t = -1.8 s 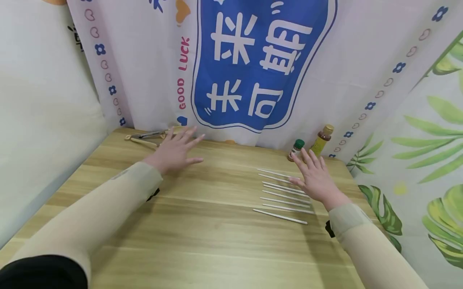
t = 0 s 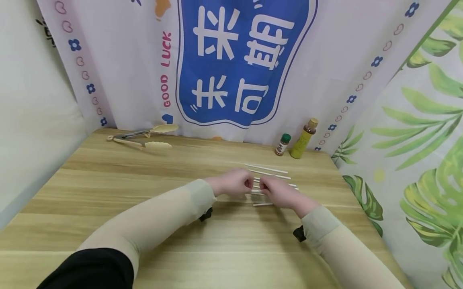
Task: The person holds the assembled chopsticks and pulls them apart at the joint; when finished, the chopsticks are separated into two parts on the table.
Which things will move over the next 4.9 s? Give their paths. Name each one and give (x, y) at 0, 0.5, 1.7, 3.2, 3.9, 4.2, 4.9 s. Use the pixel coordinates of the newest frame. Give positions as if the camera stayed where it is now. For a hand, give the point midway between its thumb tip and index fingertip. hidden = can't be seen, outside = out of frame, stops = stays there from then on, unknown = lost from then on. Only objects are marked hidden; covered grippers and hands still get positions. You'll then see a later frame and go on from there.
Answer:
white chopstick tip half: (250, 192) (213, 183) (198, 172) (189, 181) (190, 180) (189, 180) hidden
white chopstick handle half: (268, 195) (230, 185) (226, 179) (221, 183) stops
white chopstick tip half: (263, 205) (263, 205) (263, 205) (263, 205) (263, 206) (259, 200) (216, 190)
white chopstick handle half: hidden hidden hidden hidden (284, 204) (279, 205) (237, 191)
left hand: (243, 190) (210, 185) (196, 175) (182, 181) (182, 180) (182, 180) (205, 180)
right hand: (255, 191) (219, 184) (211, 176) (223, 178) (270, 203) (265, 202) (219, 191)

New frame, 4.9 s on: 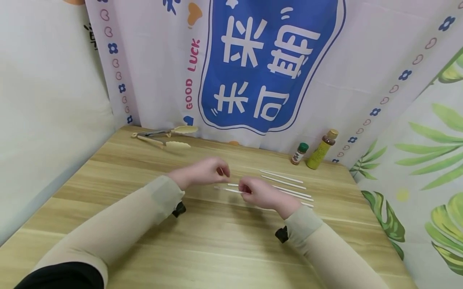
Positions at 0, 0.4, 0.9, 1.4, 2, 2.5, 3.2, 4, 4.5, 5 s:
white chopstick tip half: (234, 191) (228, 187) (226, 184) (226, 184) (225, 181) (224, 182) (220, 183) (202, 185) (203, 188) (205, 188)
white chopstick handle half: (253, 194) (245, 189) (243, 187) (242, 186) (241, 183) (240, 184) (237, 185) (234, 186) (233, 192) (236, 193)
left hand: (222, 182) (221, 188) (225, 190) (225, 188) (224, 185) (224, 186) (220, 186) (196, 185) stops
right hand: (236, 193) (230, 190) (228, 188) (226, 186) (226, 184) (224, 184) (222, 184) (225, 192) (223, 192) (240, 187)

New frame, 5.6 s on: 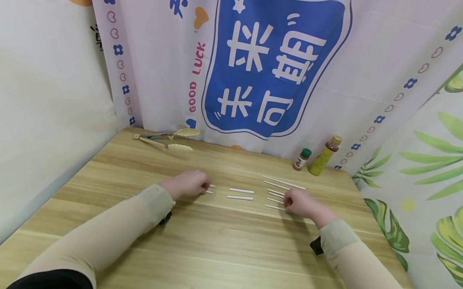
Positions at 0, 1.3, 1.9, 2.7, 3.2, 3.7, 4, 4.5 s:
white chopstick tip half: (275, 207) (229, 189) (227, 186) (214, 172) (211, 179) stops
white chopstick handle half: (297, 211) (244, 192) (244, 189) (247, 175) (238, 183) stops
left hand: (199, 192) (226, 188) (226, 189) (210, 174) (203, 179) stops
right hand: (279, 207) (232, 189) (228, 188) (234, 175) (230, 183) (226, 184) (232, 181) (278, 197)

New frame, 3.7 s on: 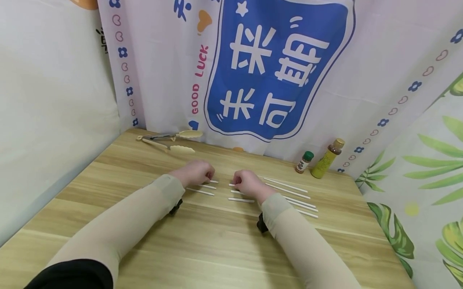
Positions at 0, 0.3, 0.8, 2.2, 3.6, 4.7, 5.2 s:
white chopstick tip half: (279, 204) (279, 204) (279, 204) (231, 184) (207, 182) (205, 198) (206, 198)
white chopstick handle half: (307, 214) (307, 214) (307, 214) (246, 187) (250, 187) (241, 207) (241, 208)
left hand: (203, 180) (202, 180) (203, 181) (231, 186) (204, 184) (196, 196) (197, 197)
right hand: (228, 186) (234, 183) (280, 199) (233, 187) (237, 187) (235, 199) (283, 197)

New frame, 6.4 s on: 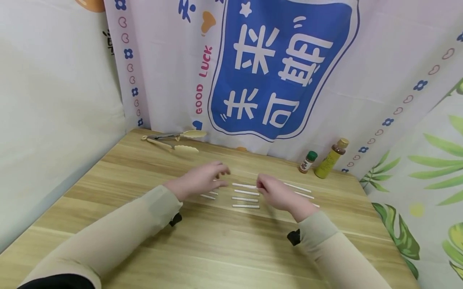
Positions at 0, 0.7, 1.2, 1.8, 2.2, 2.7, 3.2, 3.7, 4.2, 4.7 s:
white chopstick tip half: (260, 191) (231, 188) (231, 190) (229, 191) (218, 195) (206, 199) (206, 202) stops
white chopstick handle half: (275, 197) (247, 191) (247, 191) (245, 194) (271, 183) (242, 209) (240, 213) (240, 213) (245, 212) (245, 212)
left hand: (222, 182) (230, 192) (228, 194) (225, 196) unknown
right hand: (252, 189) (231, 192) (229, 193) (228, 192) (245, 183) (234, 207) (232, 213) (232, 211) (282, 192) (290, 198)

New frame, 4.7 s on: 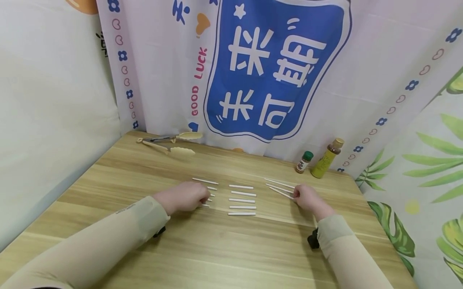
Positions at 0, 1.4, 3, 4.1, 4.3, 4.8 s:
white chopstick tip half: (281, 192) (230, 186) (201, 175) (200, 211) stops
white chopstick handle half: (302, 201) (246, 188) hidden (238, 220) (238, 220) (243, 220)
left hand: (196, 203) (225, 189) (202, 182) (190, 208) stops
right hand: (287, 199) (231, 188) unknown

